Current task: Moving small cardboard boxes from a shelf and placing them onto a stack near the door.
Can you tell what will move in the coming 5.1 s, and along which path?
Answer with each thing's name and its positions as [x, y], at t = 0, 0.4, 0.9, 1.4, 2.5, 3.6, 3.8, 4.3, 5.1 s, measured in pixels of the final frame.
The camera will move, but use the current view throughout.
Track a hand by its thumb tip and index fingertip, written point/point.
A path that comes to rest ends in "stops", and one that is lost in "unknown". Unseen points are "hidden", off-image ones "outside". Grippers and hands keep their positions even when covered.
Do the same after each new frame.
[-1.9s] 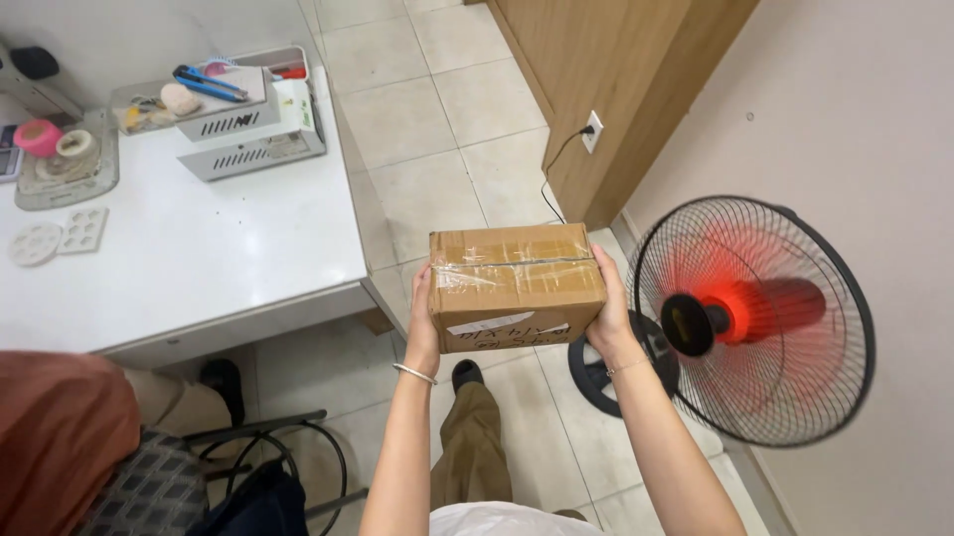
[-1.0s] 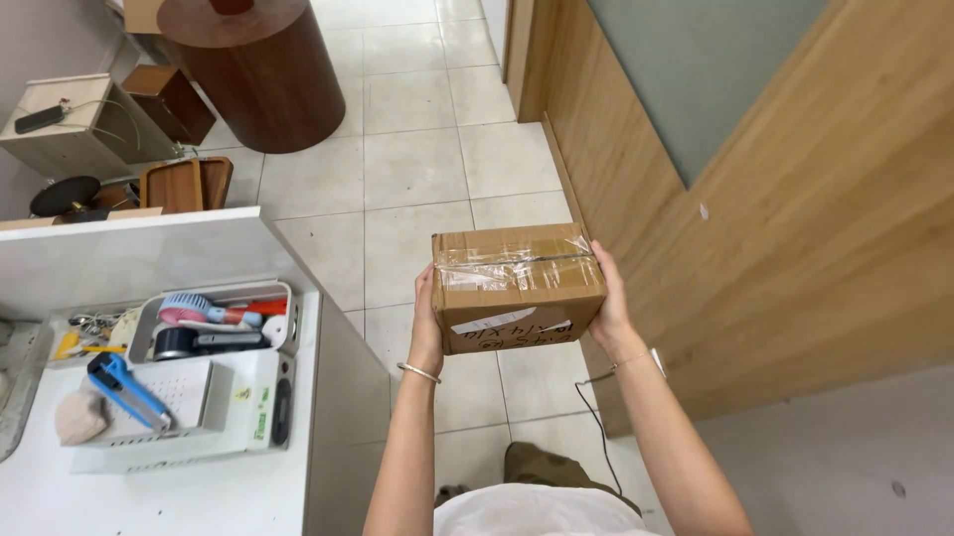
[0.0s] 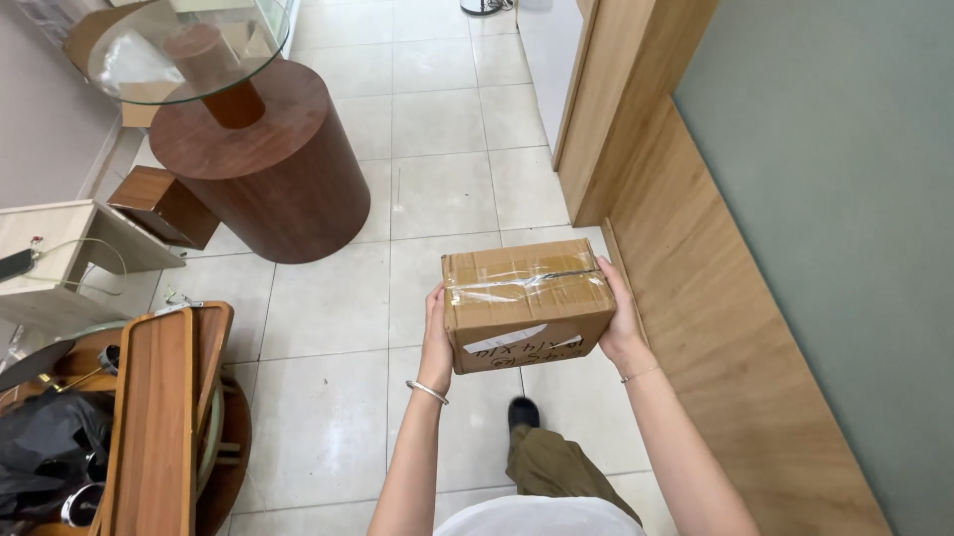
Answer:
small taped cardboard box with handwriting and torn white label: [526, 301] [488, 136] [449, 30] outside outside outside outside outside outside
left hand: [439, 294]/[448, 280] [418, 133]/[424, 135] [393, 21]/[403, 32] outside outside outside outside outside outside
right hand: [607, 262]/[585, 259] [549, 97]/[536, 106] [499, 4]/[489, 18] outside outside outside outside outside outside

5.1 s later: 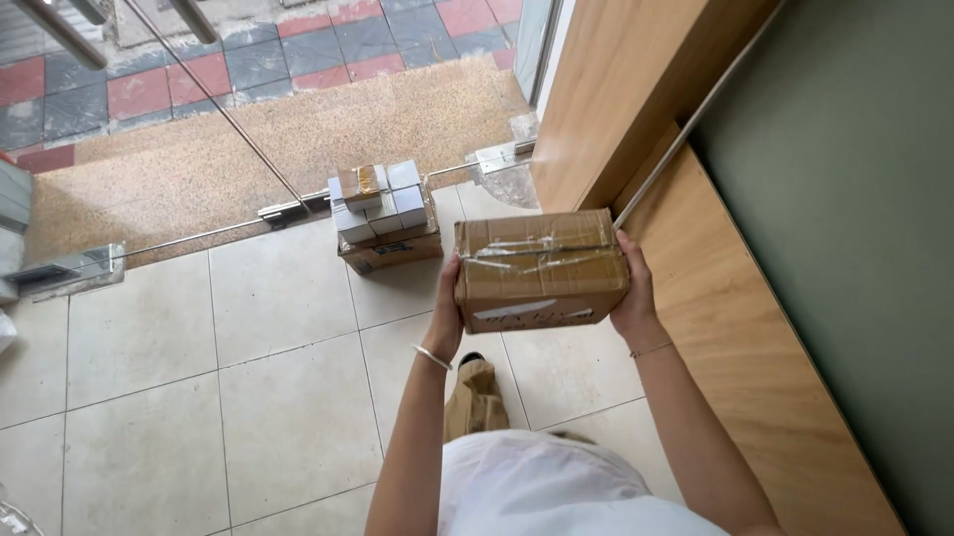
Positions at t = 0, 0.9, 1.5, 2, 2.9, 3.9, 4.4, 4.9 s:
small taped cardboard box with handwriting and torn white label: [540, 268] [515, 107] [482, 145] [472, 176] [462, 175] [462, 175] hidden hidden
left hand: [453, 261]/[461, 245] [467, 111]/[460, 122] [455, 152]/[447, 158] [454, 177]/[441, 192] [477, 186]/[459, 185] [383, 252]/[366, 265] outside outside
right hand: [626, 235]/[598, 225] [563, 96]/[551, 112] [513, 130]/[508, 140] [497, 156]/[491, 165] [502, 179]/[507, 183] [373, 230]/[373, 241] outside outside

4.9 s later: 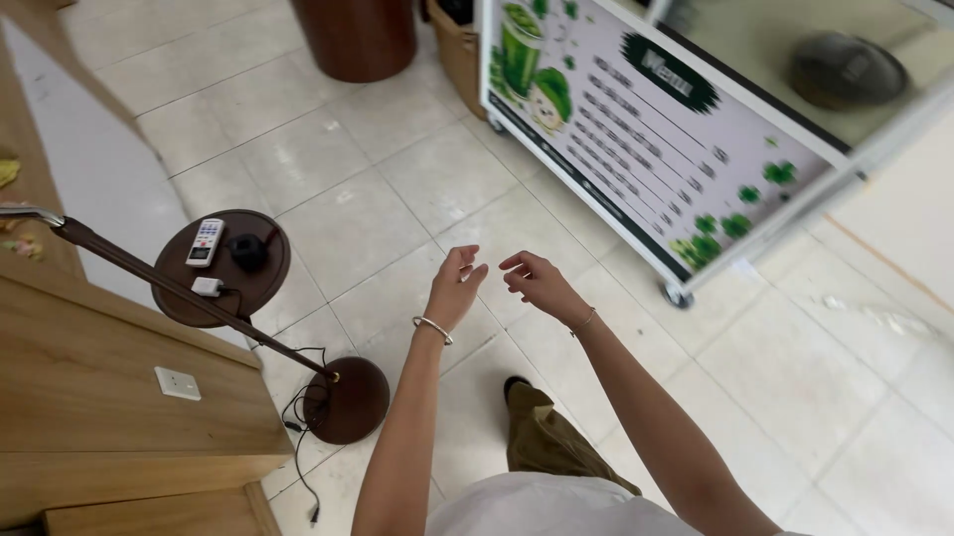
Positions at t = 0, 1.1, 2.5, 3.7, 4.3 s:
left hand: [486, 265]/[477, 249] [254, 3]/[254, 13] outside outside outside
right hand: [507, 276]/[502, 272] outside outside outside outside

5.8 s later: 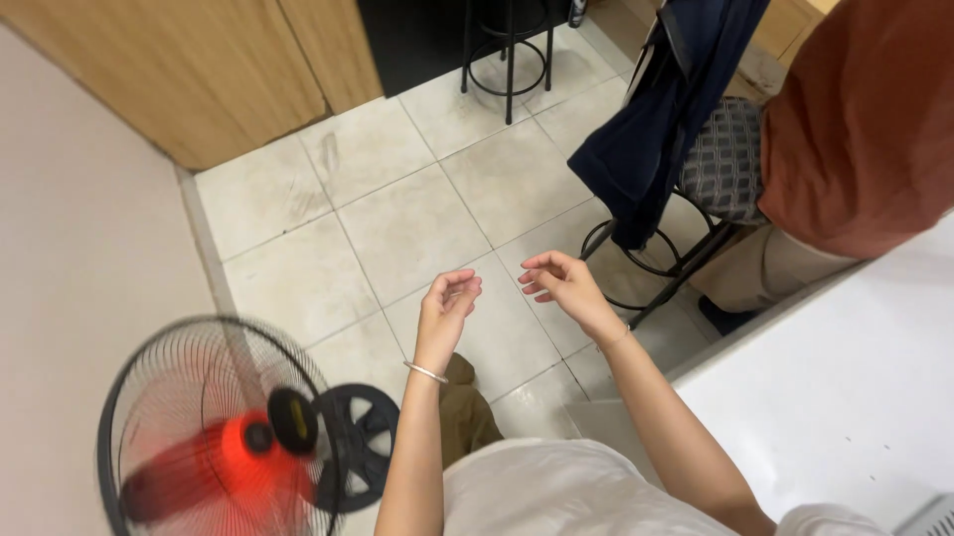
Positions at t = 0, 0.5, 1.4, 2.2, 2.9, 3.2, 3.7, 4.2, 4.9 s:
left hand: [474, 287]/[472, 275] [466, 84]/[469, 79] outside outside outside outside outside outside outside
right hand: [537, 273]/[525, 267] [506, 58]/[504, 50] [718, 51]/[711, 53] outside outside outside outside outside outside

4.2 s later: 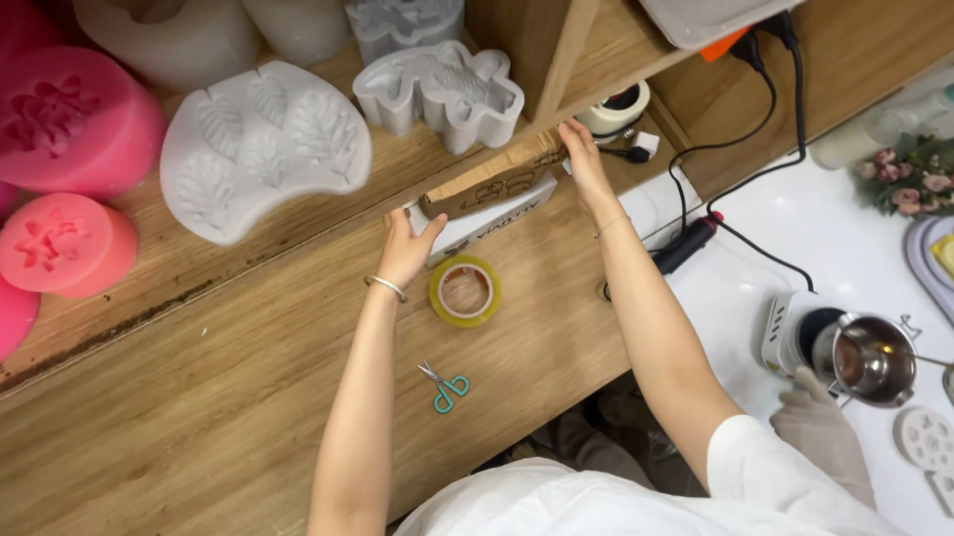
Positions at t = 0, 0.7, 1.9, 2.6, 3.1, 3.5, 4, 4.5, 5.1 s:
creased taped cardboard box with black printed drawings: [492, 174] [485, 185] outside outside outside outside outside outside outside
left hand: [441, 214]/[411, 198] [402, 188]/[403, 185] outside outside outside outside outside outside outside
right hand: [564, 124]/[568, 115] [560, 116]/[541, 113] outside outside outside outside outside outside outside

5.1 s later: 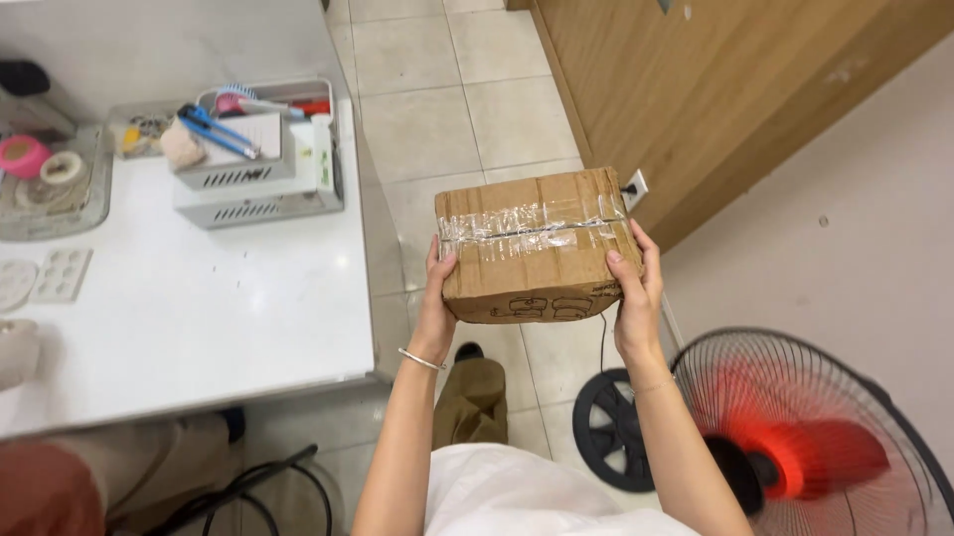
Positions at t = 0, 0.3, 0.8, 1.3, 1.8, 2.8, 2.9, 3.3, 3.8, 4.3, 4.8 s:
creased taped cardboard box with black printed drawings: [537, 244] [519, 115] outside outside outside outside outside outside outside outside outside
left hand: [449, 257]/[436, 238] [441, 119]/[427, 123] outside outside outside outside outside outside outside outside outside
right hand: [616, 252]/[628, 221] [587, 110]/[599, 92] outside outside outside outside outside outside outside outside outside

